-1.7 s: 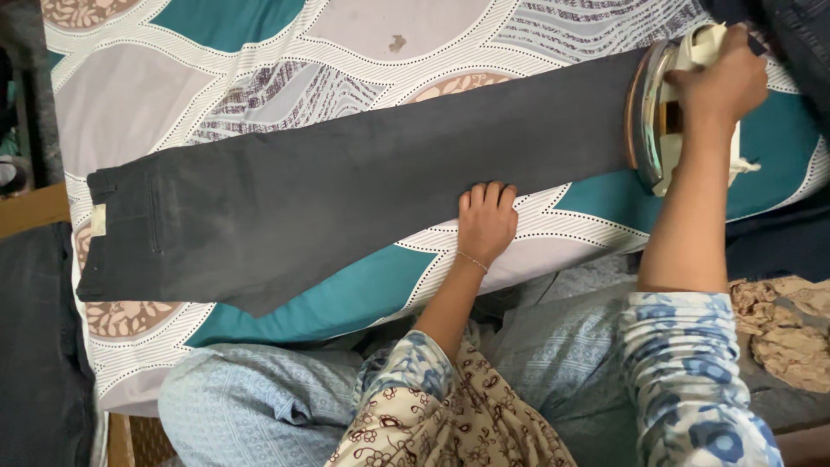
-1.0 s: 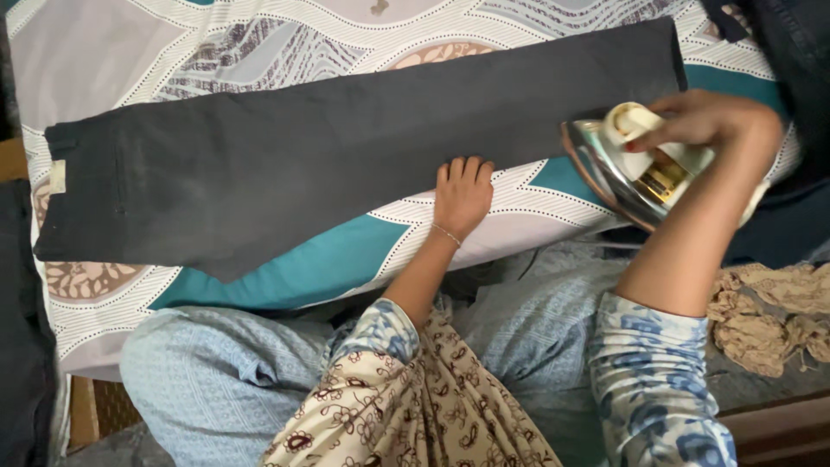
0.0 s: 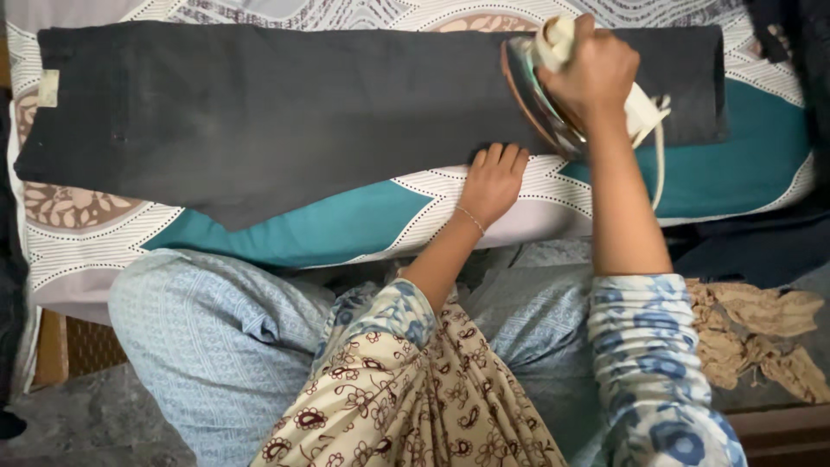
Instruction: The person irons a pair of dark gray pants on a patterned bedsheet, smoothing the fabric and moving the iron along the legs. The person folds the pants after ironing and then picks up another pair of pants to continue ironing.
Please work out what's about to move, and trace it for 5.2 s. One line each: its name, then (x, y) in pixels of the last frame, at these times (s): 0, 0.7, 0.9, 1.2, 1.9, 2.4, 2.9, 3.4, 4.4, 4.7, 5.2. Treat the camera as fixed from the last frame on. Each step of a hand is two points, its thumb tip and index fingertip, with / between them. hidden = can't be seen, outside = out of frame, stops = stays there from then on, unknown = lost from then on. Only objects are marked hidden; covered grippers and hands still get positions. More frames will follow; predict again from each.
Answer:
cream and chrome clothes iron: (571, 97) (555, 80) (542, 92) (550, 91) (523, 103) (490, 102) (484, 101) (473, 102) (442, 97) (442, 101) (440, 90)
left hand: (517, 171)/(522, 152) (506, 174)/(511, 161) (440, 177)/(448, 161) (352, 195)/(362, 175) (371, 182)/(385, 165) (369, 186)/(381, 167) (369, 185)/(381, 166) (374, 184)/(387, 167) (376, 184)/(385, 161) (375, 181)/(379, 156) (377, 179)/(381, 167)
right hand: (542, 70)/(579, 30) (520, 41)/(569, 14) (502, 86)/(544, 48) (510, 66)/(556, 41) (476, 103)/(521, 57) (447, 77)/(489, 51) (439, 59)/(483, 42) (426, 85)/(465, 61) (393, 50)/(439, 40) (392, 92)/(427, 61) (388, 43)/(434, 27)

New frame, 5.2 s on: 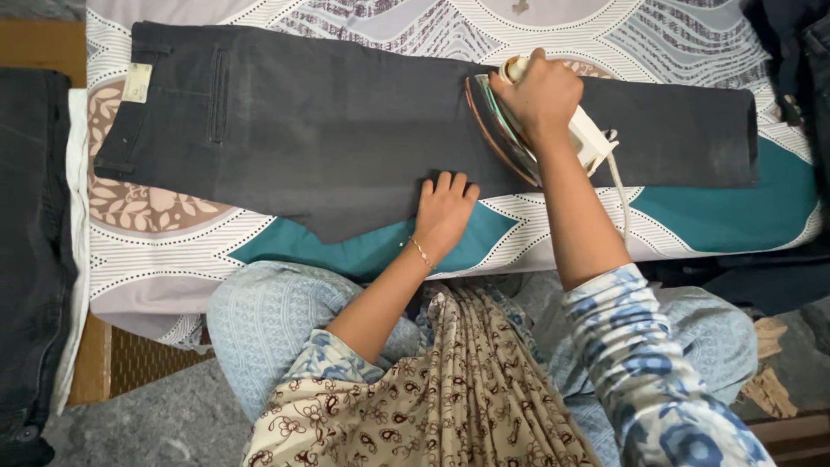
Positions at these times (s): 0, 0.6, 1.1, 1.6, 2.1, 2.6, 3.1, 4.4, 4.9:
cream and chrome clothes iron: (532, 126) (535, 121) (523, 93) (526, 154) (478, 106) (457, 106) (445, 120) (379, 100) (347, 85)
left hand: (465, 201)/(470, 189) (466, 197)/(469, 187) (464, 195)/(467, 185) (460, 194)/(460, 187) (460, 189)/(457, 182) (387, 179)/(382, 165) (158, 147)/(118, 142) (171, 146)/(140, 123) (177, 144)/(143, 115)
right hand: (492, 78)/(537, 70) (497, 122)/(521, 76) (486, 68)/(524, 34) (493, 148)/(520, 105) (440, 84)/(466, 40) (422, 93)/(440, 55) (401, 109)/(423, 69) (332, 107)/(352, 71) (301, 82)/(320, 44)

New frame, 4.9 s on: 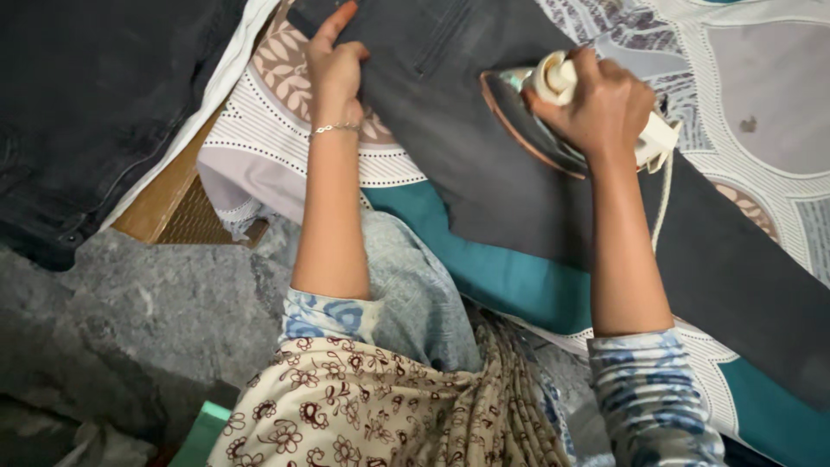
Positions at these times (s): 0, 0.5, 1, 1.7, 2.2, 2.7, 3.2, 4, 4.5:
cream and chrome clothes iron: (571, 119) (550, 90) (526, 161) (471, 118) (468, 31) (482, 34) (504, 54) (544, 162) (556, 206)
left hand: (363, 55)/(352, 7) (360, 58)/(343, 10) (355, 55)/(340, 6) (364, 68)/(337, 14) (357, 75)/(333, 20) (353, 60)/outside (438, 105)/(418, 26) (445, 95)/(412, 29) (462, 114)/(468, 66)
right hand: (531, 87)/(580, 68) (524, 31)/(576, 12) (494, 122)/(541, 98) (433, 102)/(464, 35) (432, 8)/outside outside (476, 25)/outside (534, 118)/(587, 101) (539, 203)/(590, 143)

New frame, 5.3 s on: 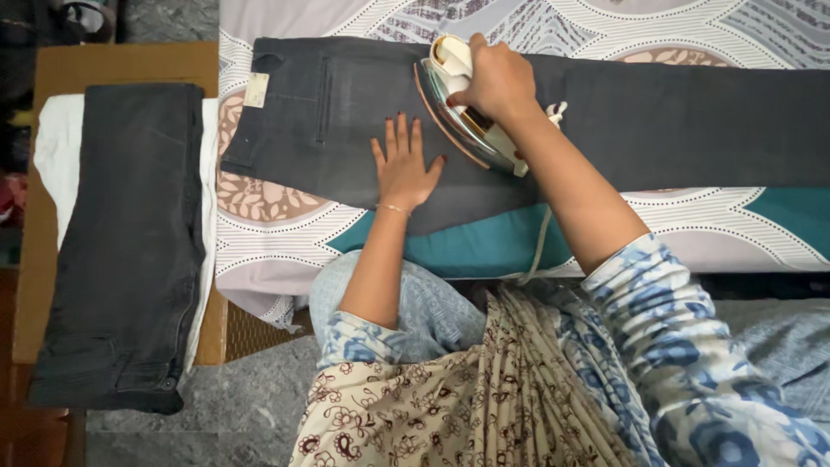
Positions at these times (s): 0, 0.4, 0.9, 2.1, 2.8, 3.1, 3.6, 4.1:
cream and chrome clothes iron: (473, 110) (485, 126) (523, 170) (483, 117) (513, 119) (532, 110) (563, 132) (599, 172)
left hand: (444, 159)/(415, 120) (441, 158)/(412, 119) (433, 166)/(415, 130) (449, 166)/(429, 132) (452, 169)/(430, 132) (452, 169)/(431, 133) (452, 166)/(431, 130) (493, 180)/(467, 144)
right hand: (452, 109)/(478, 58) (464, 125)/(489, 64) (502, 154)/(514, 145) (464, 98)/(491, 84) (495, 117)/(515, 86) (516, 104)/(540, 74) (548, 124)/(571, 102) (577, 171)/(611, 141)

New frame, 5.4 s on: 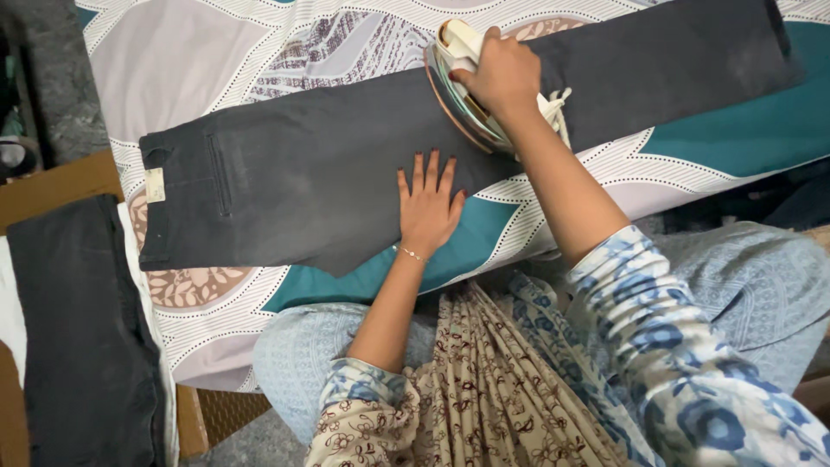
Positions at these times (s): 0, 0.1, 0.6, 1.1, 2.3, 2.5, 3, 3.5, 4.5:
cream and chrome clothes iron: (484, 93) (485, 93) (492, 101) (546, 100) (621, 105) (642, 98) (663, 95) (645, 94) (732, 86)
left hand: (462, 193)/(449, 158) (466, 196)/(450, 158) (466, 194)/(451, 160) (465, 191)/(444, 156) (507, 160)/(474, 120) (509, 159)/(475, 121) (507, 160)/(478, 122) (502, 159)/(475, 124) (509, 160)/(487, 124)
right hand: (454, 77)/(495, 48) (455, 76)/(496, 47) (472, 109)/(504, 62) (526, 108)/(568, 60) (593, 108)/(602, 102) (621, 95)/(633, 76) (619, 82)/(621, 86) (601, 82)/(612, 73) (689, 56)/(685, 65)

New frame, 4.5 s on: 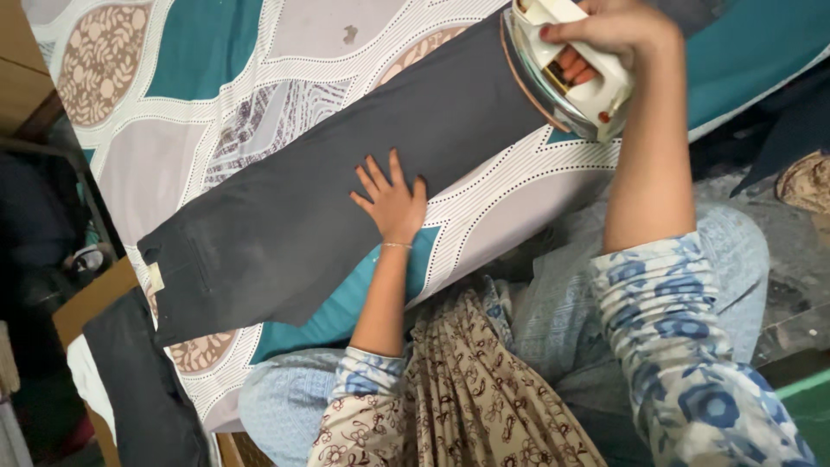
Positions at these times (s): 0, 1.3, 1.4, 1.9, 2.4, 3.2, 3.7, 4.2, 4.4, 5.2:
cream and chrome clothes iron: (567, 67) (657, 2) (676, 7) outside outside outside outside hidden hidden hidden
dark gray pants with tag: (383, 165) (383, 165) (383, 165) (383, 165) (383, 165) (377, 158) (331, 197) (315, 209) (326, 192) (336, 176)
left hand: (422, 178)/(392, 150) (507, 136)/(492, 99) (508, 137)/(493, 100) (503, 138)/(487, 104) (501, 140)/(486, 108) (500, 138)/(484, 105) (360, 250)/(354, 225) (255, 228)/(273, 208) (208, 239)/(224, 213) (206, 268)/(205, 269)
right hand: (546, 36)/(551, 43) outside outside outside outside outside outside (297, 127)/(269, 45) (222, 192)/(201, 137) (246, 183)/(241, 178)

